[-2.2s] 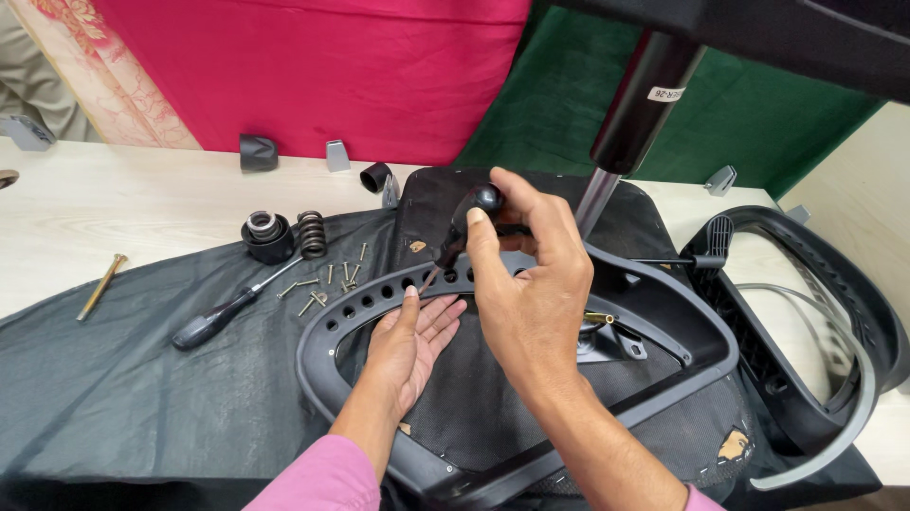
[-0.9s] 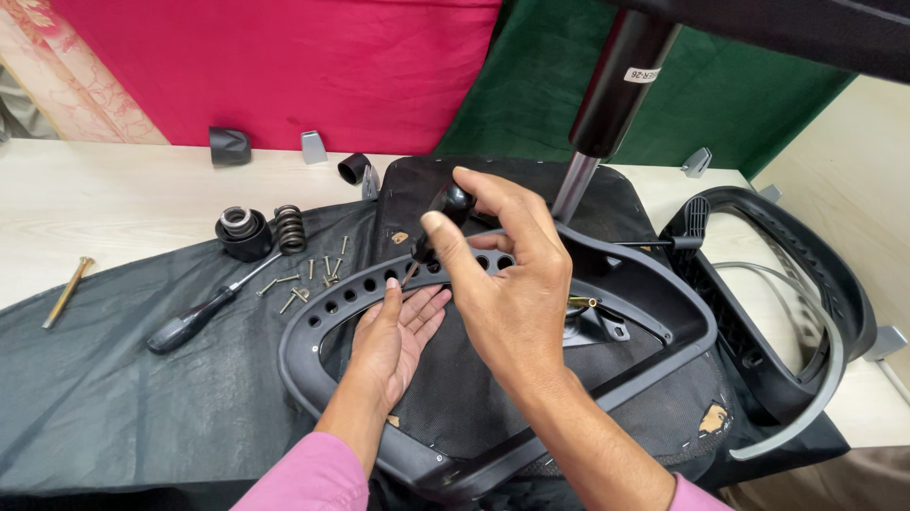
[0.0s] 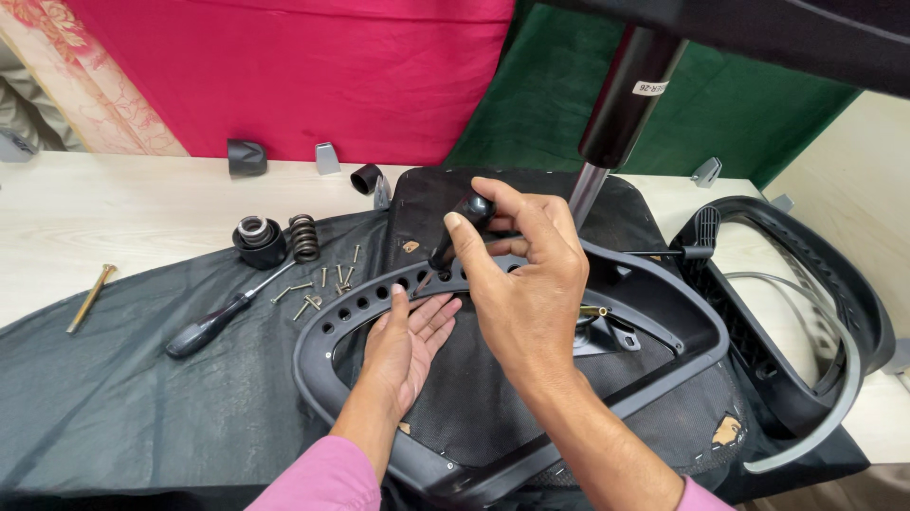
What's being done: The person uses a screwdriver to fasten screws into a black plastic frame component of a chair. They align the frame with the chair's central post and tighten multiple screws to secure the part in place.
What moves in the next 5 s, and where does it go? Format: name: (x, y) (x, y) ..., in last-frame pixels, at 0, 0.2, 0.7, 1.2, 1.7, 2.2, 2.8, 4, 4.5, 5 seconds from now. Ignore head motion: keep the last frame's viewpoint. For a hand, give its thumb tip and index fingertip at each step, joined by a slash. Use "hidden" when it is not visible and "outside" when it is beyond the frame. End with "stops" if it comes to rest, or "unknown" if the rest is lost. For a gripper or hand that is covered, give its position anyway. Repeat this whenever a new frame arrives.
black-handled screwdriver: (452, 243) (453, 237) (460, 241) (525, 214) (550, 230) (564, 219) (557, 206) (568, 228) (557, 245) (562, 244)
black plastic armrest frame with holes: (412, 281) (411, 280) (411, 280) (414, 280) (436, 277) (436, 277) (436, 277) (436, 277) (406, 328) (441, 257)
small metal screw: (414, 297) (412, 295) (415, 294) (444, 269) (468, 288) (467, 273) (463, 253) hidden hidden hidden
left hand: (391, 283)/(439, 293) (378, 285)/(435, 294) (383, 282)/(437, 294) (384, 282)/(435, 296) (445, 281)/(462, 292) (457, 262)/(463, 266) (468, 258)/(477, 246) (351, 263)/(352, 268) (302, 372)/(322, 401) (291, 271)/(320, 303)
right hand: (455, 221)/(476, 180) (472, 219)/(486, 169) (468, 217)/(497, 175) (548, 188)/(586, 149) (575, 198)/(606, 168) (598, 188)/(631, 161) (597, 178)/(632, 157) (592, 208)/(627, 183) (584, 218)/(618, 190) (596, 218)/(633, 190)

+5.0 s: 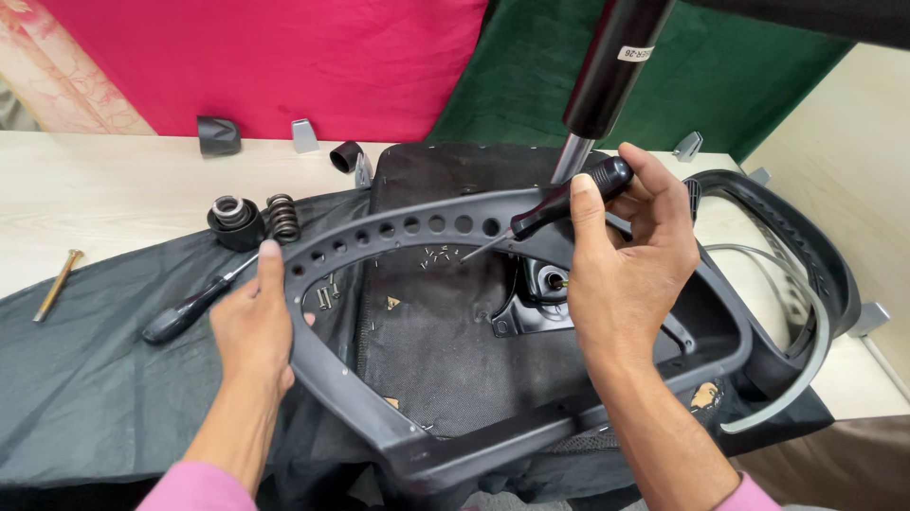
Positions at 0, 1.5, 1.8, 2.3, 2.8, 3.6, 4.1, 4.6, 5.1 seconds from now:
black-handled screwdriver: (547, 212) (485, 195) (481, 198) (458, 185) (427, 192) (393, 203) (416, 190) (411, 196) (447, 188)
black plastic armrest frame with holes: (424, 223) (514, 235) (508, 232) (478, 225) (461, 219) (467, 236) (473, 232) (457, 232) (486, 226)
left hand: (271, 247)/(303, 280) (431, 252)/(433, 236) (432, 254)/(434, 237) (429, 256)/(431, 240) (426, 253)/(428, 239) (420, 259)/(421, 242) (421, 255)/(426, 238) (424, 255)/(427, 241) (426, 258)/(430, 245)
right hand: (581, 184)/(618, 154) (502, 170)/(541, 128) (496, 168)/(534, 126) (461, 166)/(503, 123) (428, 165)/(469, 147) (395, 179)/(415, 129) (428, 174)/(439, 126) (412, 175)/(428, 127) (461, 152)/(486, 128)

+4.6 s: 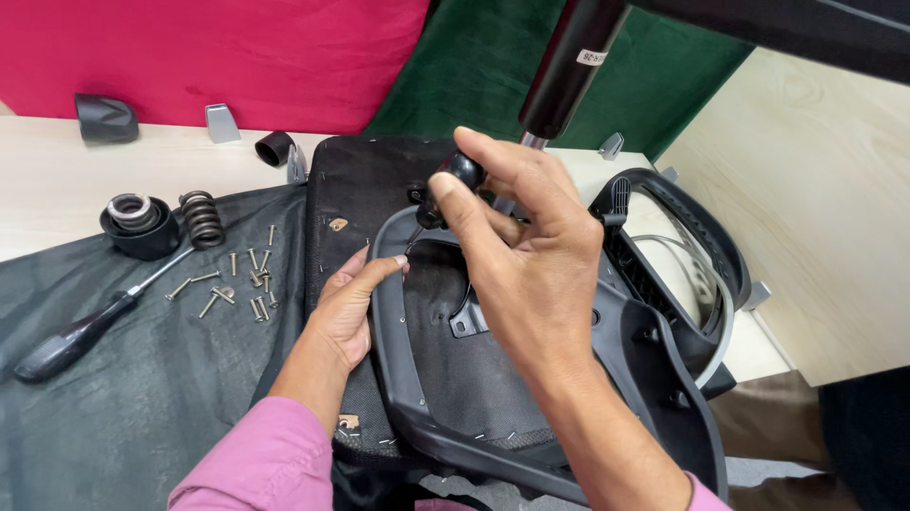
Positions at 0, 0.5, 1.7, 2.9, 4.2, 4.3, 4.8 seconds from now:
black-handled screwdriver: (435, 204) (465, 195) (436, 204) (416, 203) (468, 193) (461, 202) (474, 200)
black plastic armrest frame with holes: (458, 238) (487, 236) (477, 238) (453, 238) (509, 251) (517, 251) (532, 251)
right hand: (438, 181)/(456, 129) (483, 157)/(508, 131) (457, 176)/(480, 141) (427, 184)/(442, 129) (460, 207)/(486, 150) (466, 197)/(486, 147) (498, 190)/(530, 135)

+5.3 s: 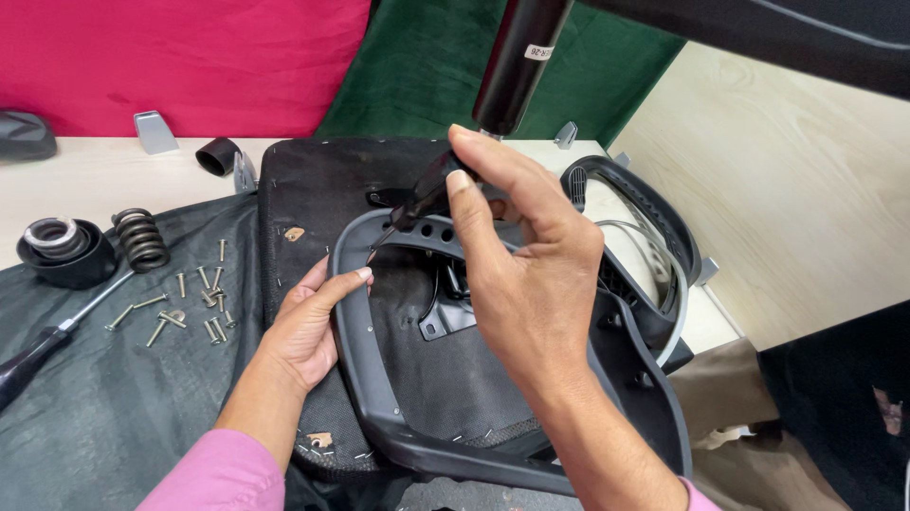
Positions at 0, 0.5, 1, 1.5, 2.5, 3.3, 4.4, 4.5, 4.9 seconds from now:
black plastic armrest frame with holes: (449, 238) (488, 249) (483, 245) (494, 243) (447, 234) (445, 235) (443, 234) (495, 251) (499, 252)
right hand: (455, 193)/(464, 144) (414, 197)/(439, 143) (398, 190)/(424, 144) (422, 191)/(452, 150) (440, 188)/(467, 138) (431, 181)/(450, 146) (445, 186)/(455, 136) (437, 202)/(459, 156) (444, 194)/(468, 152)

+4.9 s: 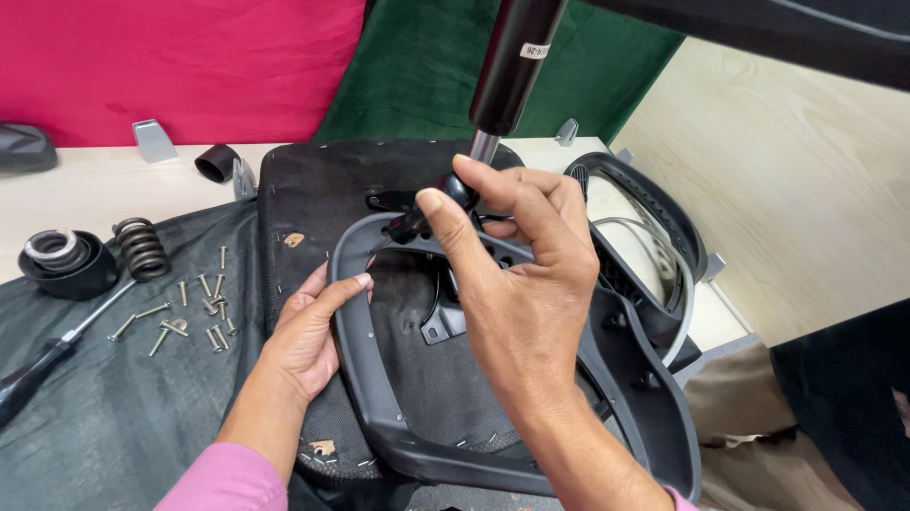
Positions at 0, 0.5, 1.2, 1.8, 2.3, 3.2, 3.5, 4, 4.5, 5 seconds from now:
black plastic armrest frame with holes: (498, 255) (445, 243) (446, 242) (493, 252) (448, 245) (450, 243) (455, 245) (440, 242) stops
right hand: (435, 202)/(458, 159) (439, 194)/(459, 152) (456, 204)/(465, 150) (431, 201)/(451, 154) (441, 189)/(461, 152) (460, 199)/(476, 151) (460, 198)/(476, 163) (432, 192)/(447, 143) (439, 191)/(448, 140) (444, 178)/(453, 133)

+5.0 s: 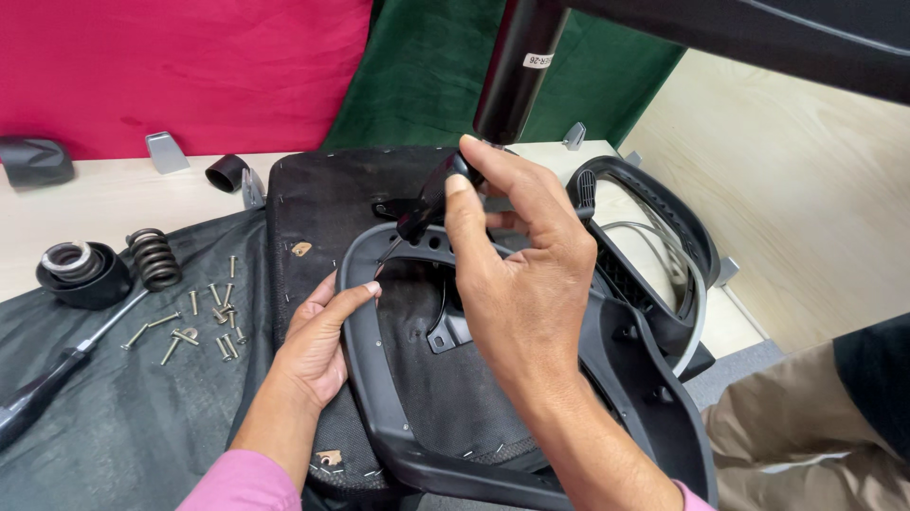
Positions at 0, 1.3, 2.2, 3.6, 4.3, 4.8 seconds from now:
black-handled screwdriver: (425, 209) (424, 219) (437, 220) (511, 203) (552, 230) (672, 243)
black plastic armrest frame with holes: (445, 247) (447, 248) (465, 253) (489, 249) (505, 254) (556, 266)
left hand: (373, 287)/(373, 265) (372, 288)/(373, 264) (371, 290)/(374, 266) (396, 266)/(367, 244) (398, 263)/(348, 226) (558, 281)/(488, 165)
right hand: (454, 186)/(462, 140) (439, 190)/(463, 146) (463, 187)/(486, 161) (544, 203)/(543, 144) (625, 207)/(594, 226) (639, 279)/(664, 299)

